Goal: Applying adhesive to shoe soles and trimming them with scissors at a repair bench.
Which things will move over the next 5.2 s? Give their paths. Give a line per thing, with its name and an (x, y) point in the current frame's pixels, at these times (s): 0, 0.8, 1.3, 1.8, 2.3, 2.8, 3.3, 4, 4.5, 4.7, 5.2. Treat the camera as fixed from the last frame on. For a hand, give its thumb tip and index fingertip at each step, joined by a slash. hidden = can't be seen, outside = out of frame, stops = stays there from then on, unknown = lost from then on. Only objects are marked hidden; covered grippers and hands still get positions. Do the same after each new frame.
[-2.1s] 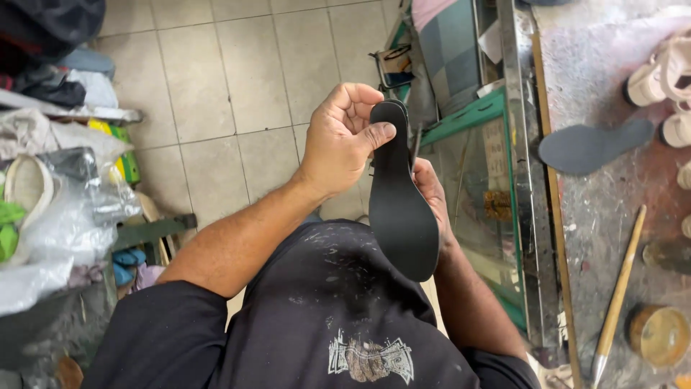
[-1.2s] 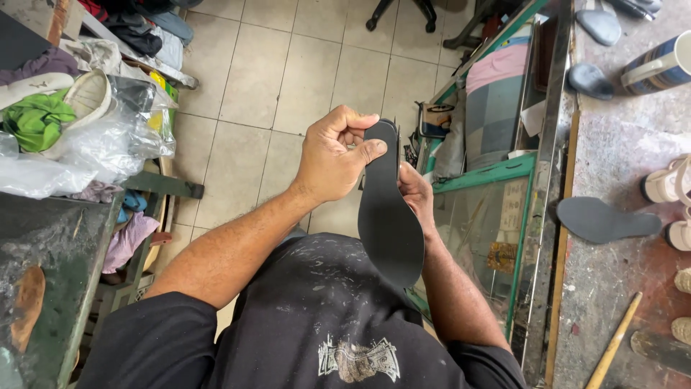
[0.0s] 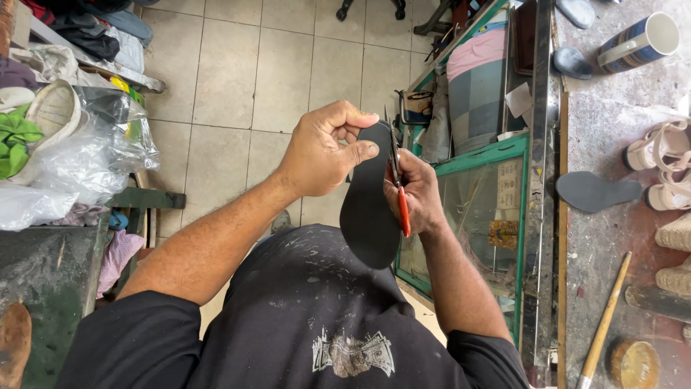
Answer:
black shoe sole: (369, 199) (353, 184) (340, 189) (324, 186) (321, 176) (350, 132) (304, 101) (297, 96) (301, 93) (306, 92) (316, 90)
red-handled scissors: (397, 178) (403, 181) (402, 182) (403, 186) (410, 191) (430, 162) (401, 176) (394, 186) (399, 195) (407, 193) (408, 182)
left hand: (372, 148)/(371, 124) (374, 142)/(381, 124) (372, 143)/(376, 77) (371, 145)/(371, 68) (368, 154)/(373, 70) (375, 179)/(355, 145) (356, 141)/(356, 137) (359, 140)/(359, 142) (358, 147)/(357, 149) (360, 154)/(358, 154) (367, 146)/(367, 145)
right hand: (377, 177)/(391, 186) (374, 183)/(380, 172) (375, 186)/(378, 174) (377, 191)/(383, 184) (382, 199)/(390, 196) (400, 152)/(418, 145) (378, 172)/(378, 159) (370, 181)/(376, 175) (370, 199)/(383, 190) (379, 198)/(388, 183) (377, 185)/(385, 177)

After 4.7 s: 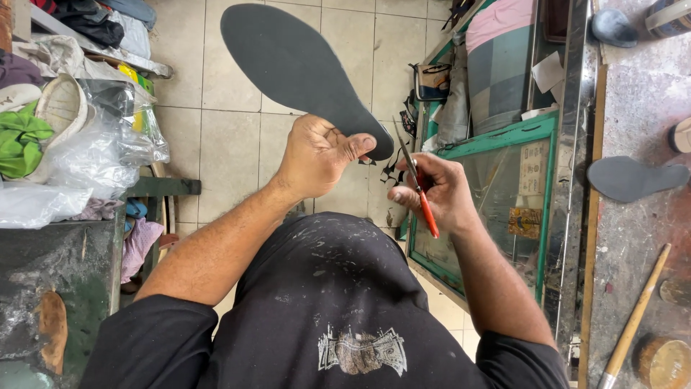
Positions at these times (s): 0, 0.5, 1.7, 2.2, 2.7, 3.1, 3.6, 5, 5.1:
black shoe sole: (304, 78) (316, 75) (327, 87) (589, 87) (640, 99) stops
black shoe sole: (635, 178) (635, 178) (635, 178) (635, 178) (655, 182) (675, 180) (514, 179) (434, 177) (437, 161)
red-handled scissors: (418, 186) (419, 173) (415, 165) (460, 258) (521, 299) (547, 299) (522, 208) (472, 179) (478, 182)
left hand: (367, 143)/(364, 144) (374, 135)/(373, 133) (383, 115)/(374, 129) (536, 130)/(559, 103) (658, 180)/(675, 152) (667, 188)/outside (547, 151)/(561, 134) (460, 146)/(467, 134) (458, 141)/(471, 126)
right hand: (388, 192)/(397, 175) (385, 177)/(394, 167) (388, 159)/(398, 157) (445, 254)/(460, 265) (517, 289)/(517, 297) (540, 284)/(539, 287) (499, 196)/(519, 183) (449, 168)/(454, 176) (447, 171)/(458, 166)

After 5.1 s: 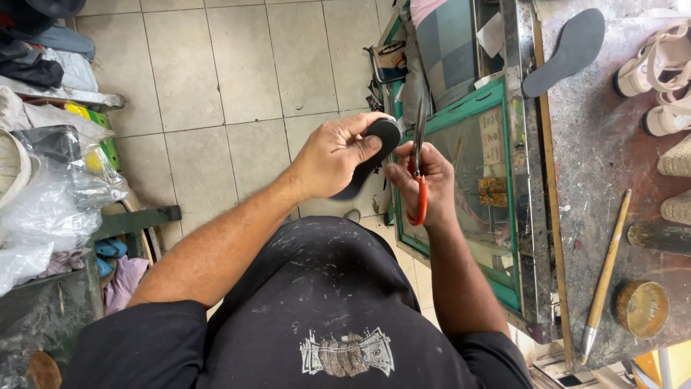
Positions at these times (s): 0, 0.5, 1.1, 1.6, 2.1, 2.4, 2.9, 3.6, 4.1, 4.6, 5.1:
black shoe sole: (367, 160) (331, 147) (312, 139) (325, 112) (286, 66) (280, 68) (277, 60) (296, 61) (314, 65) (338, 69) (360, 80)
red-handled scissors: (418, 171) (402, 185) (417, 160) (416, 152) (378, 168) (382, 167) (388, 172) (397, 186) (399, 191) (399, 192) (410, 204)
left hand: (383, 137)/(395, 118) (361, 147)/(372, 109) (362, 154)/(382, 98) (361, 139)/(360, 131) (351, 108)/(352, 103) (352, 111)/(352, 108) (348, 116)/(348, 117) (353, 131)/(354, 135) (354, 140)/(353, 144) (362, 145)/(362, 148) (367, 143)/(370, 137)
right hand: (385, 166)/(396, 158) (370, 195)/(377, 171) (385, 166)/(395, 139) (380, 143)/(398, 130) (357, 153)/(351, 140) (358, 153)/(357, 144) (361, 167)/(367, 161) (370, 183)/(377, 174) (371, 191)/(377, 180) (373, 192)/(379, 184) (381, 197)/(392, 198)

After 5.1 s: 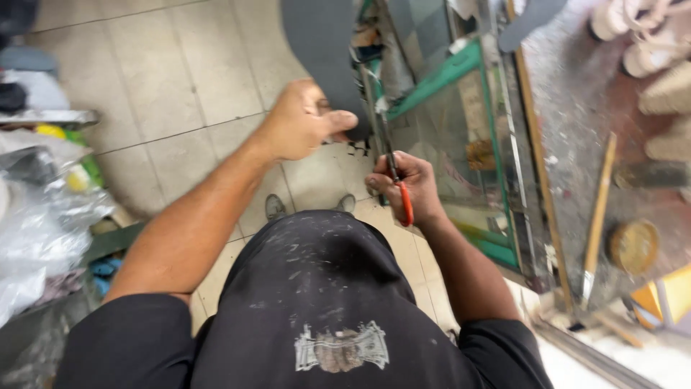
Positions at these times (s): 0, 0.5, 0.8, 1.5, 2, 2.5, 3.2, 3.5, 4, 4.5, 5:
black shoe sole: (534, 15) (534, 15) (534, 15) outside (102, 288) outside outside outside outside (292, 381) (424, 387)
black shoe sole: (327, 54) (357, 75) (358, 56) (152, 117) (103, 275) (99, 388) outside (122, 385) (144, 346) (272, 339) (367, 320)
red-handled scissors: (394, 175) (557, 143) (585, 145) stops
left hand: (343, 119)/(346, 113) (352, 135)/(361, 101) (333, 122)/(348, 72) (198, 175)/(154, 155) (169, 276)/(149, 282) outside/(130, 383) outside (180, 380)/(166, 374) (174, 360)/(159, 341) (291, 348)/(284, 333) (395, 344)/(399, 330)
right hand: (365, 173)/(376, 172) (554, 153)/(570, 146) (522, 68)/(540, 60) (421, 44)/(441, 20) (197, 229)/(157, 218) (159, 352)/(125, 350) (164, 388)/(134, 386) (166, 385)/(144, 376) (207, 343)/(192, 327) (299, 387)/(306, 353) (380, 375)/(393, 341)

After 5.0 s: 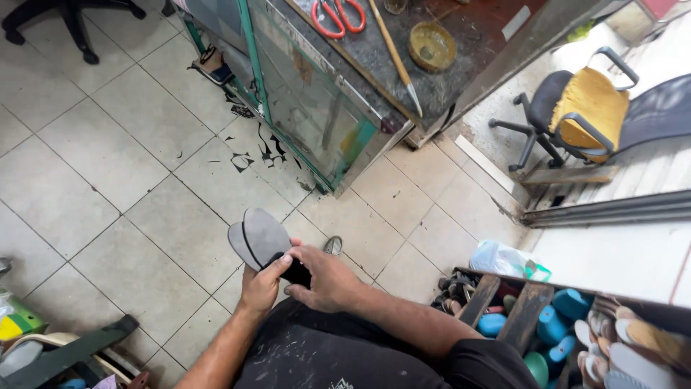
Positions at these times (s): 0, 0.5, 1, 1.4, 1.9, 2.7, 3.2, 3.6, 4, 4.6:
black shoe sole: (275, 249) (325, 163) (319, 110) (298, 88) (290, 80) (302, 86) (315, 89) (318, 97) (317, 103) (305, 101)
black shoe sole: (246, 246) (299, 163) (304, 108) (278, 81) (268, 70) (282, 68) (292, 67) (288, 73) (285, 78) (279, 87)
left hand: (292, 257)/(293, 244) (339, 190)/(334, 153) (313, 118)/(316, 77) (282, 92)/(297, 56) (272, 74)/(285, 47) (289, 75)/(303, 46) (304, 92)/(314, 51) (307, 87)/(316, 55) (303, 92)/(312, 63) (286, 91)/(291, 58)
right hand: (287, 290)/(286, 254) (342, 199)/(342, 179) (335, 158)/(338, 143) (315, 133)/(317, 119) (304, 127)/(309, 108) (314, 135)/(321, 122) (320, 135)/(329, 116) (324, 151)/(334, 135) (329, 156)/(336, 142) (323, 151)/(329, 136)

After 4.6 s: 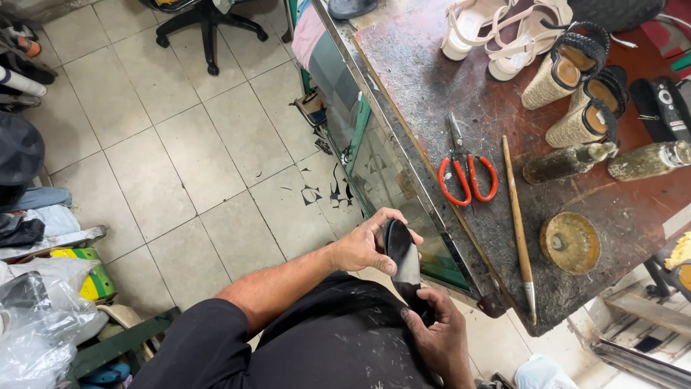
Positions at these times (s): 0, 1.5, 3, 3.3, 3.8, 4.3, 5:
black shoe sole: (404, 265) (397, 214) (374, 204) (383, 197) (357, 170) (397, 151) (421, 134)
black shoe sole: (382, 240) (377, 188) (359, 171) (362, 167) hidden hidden hidden
wooden-handled brush: (518, 227) (518, 227) (518, 227) (518, 227) (518, 227) (518, 227) (511, 212)
small round yellowish bowl: (570, 242) (570, 242) (570, 242) (570, 242) (570, 242) (565, 234) (606, 207)
left hand: (391, 271)/(404, 225) (379, 207)/(397, 178) (367, 178)/(393, 175) (380, 218)/(387, 201) (348, 190)/(356, 171) (391, 166)/(391, 139) (415, 148)/(404, 122)
right hand: (407, 312)/(417, 297) (398, 258)/(412, 247) (354, 253)/(382, 219) (375, 242)/(394, 216) (528, 269)/(555, 272) (559, 271)/(577, 260) (517, 258)/(538, 243)

